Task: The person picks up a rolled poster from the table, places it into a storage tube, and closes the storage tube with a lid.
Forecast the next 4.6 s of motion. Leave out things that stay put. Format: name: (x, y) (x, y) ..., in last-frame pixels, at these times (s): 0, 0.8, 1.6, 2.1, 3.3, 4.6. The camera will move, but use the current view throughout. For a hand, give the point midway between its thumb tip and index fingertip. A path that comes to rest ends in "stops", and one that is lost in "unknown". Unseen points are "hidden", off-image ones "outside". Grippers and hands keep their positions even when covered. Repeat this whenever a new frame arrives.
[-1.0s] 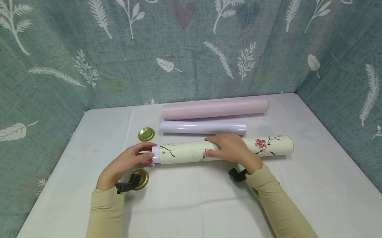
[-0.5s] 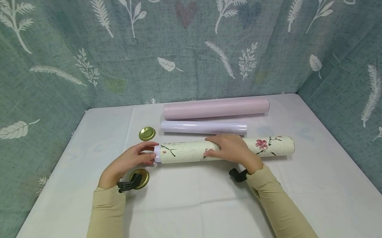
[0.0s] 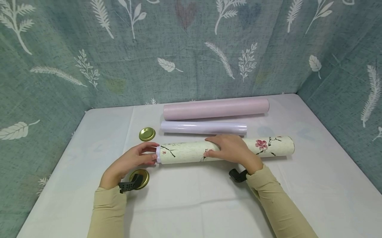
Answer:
left hand: (151, 151) (153, 151) (154, 152) (154, 151) (154, 151) (136, 163)

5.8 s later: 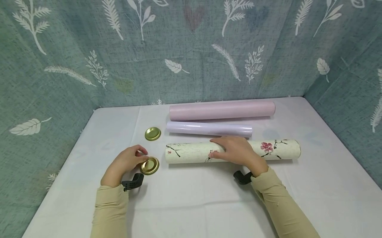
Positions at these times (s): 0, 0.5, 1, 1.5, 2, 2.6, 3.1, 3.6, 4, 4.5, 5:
gold metal lid: (149, 165) (149, 157) (147, 155) (148, 156) (148, 158) (148, 158) (148, 156) (147, 156) (146, 155) (148, 155) (153, 156)
left hand: (141, 155) (138, 151) (138, 148) (143, 152) (143, 155) (145, 154) (145, 154) (144, 155) (144, 153) (145, 149) (150, 150)

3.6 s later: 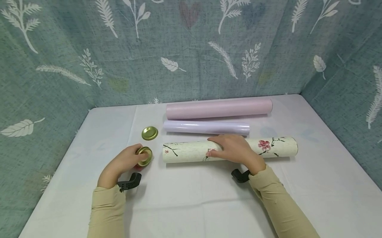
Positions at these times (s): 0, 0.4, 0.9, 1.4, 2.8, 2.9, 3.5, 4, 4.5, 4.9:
gold metal lid: (144, 156) (143, 155) (145, 155) (150, 156) (161, 150) stops
left hand: (140, 155) (141, 153) (141, 149) (147, 150) (159, 146) stops

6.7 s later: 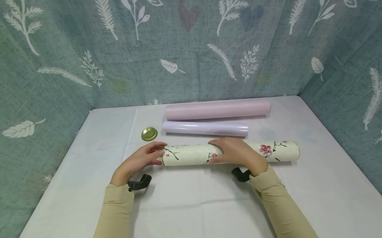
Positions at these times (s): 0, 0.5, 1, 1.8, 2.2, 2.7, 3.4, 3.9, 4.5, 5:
rolled lavender-white poster: (205, 129) (205, 129) (205, 129) (204, 132) (201, 134) (198, 135) (191, 130) (179, 129) (167, 126) (158, 130)
pink storage tube: (218, 110) (218, 110) (218, 110) (218, 110) (218, 111) (221, 112) (227, 102) (227, 117) (229, 126) (236, 126)
left hand: (158, 148) (159, 146) (155, 134) (159, 134) (155, 138) (153, 133) (148, 131) (136, 126) (128, 125) (114, 130)
right hand: (202, 152) (204, 150) (208, 134) (207, 107) (211, 111) (214, 114) (226, 105) (228, 120) (227, 127) (232, 127)

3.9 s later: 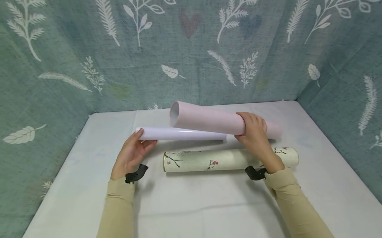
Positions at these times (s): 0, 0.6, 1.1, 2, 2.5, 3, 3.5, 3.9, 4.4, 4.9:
rolled lavender-white poster: (181, 134) (169, 132) (160, 136) (156, 135) (151, 138) (141, 136) (128, 133) (128, 134) (133, 136) (137, 136)
pink storage tube: (228, 123) (230, 131) (236, 132) (238, 132) stops
left hand: (138, 130) (129, 130) (115, 135) (120, 134) (117, 136) (108, 135) (93, 139) (91, 140) (97, 139) (99, 138)

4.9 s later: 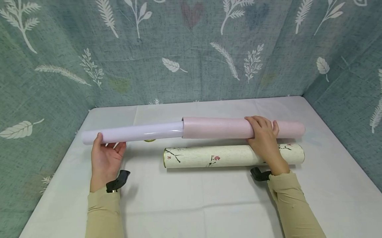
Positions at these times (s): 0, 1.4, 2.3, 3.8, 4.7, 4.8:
rolled lavender-white poster: (136, 133) (143, 132) (147, 132) (152, 131) stops

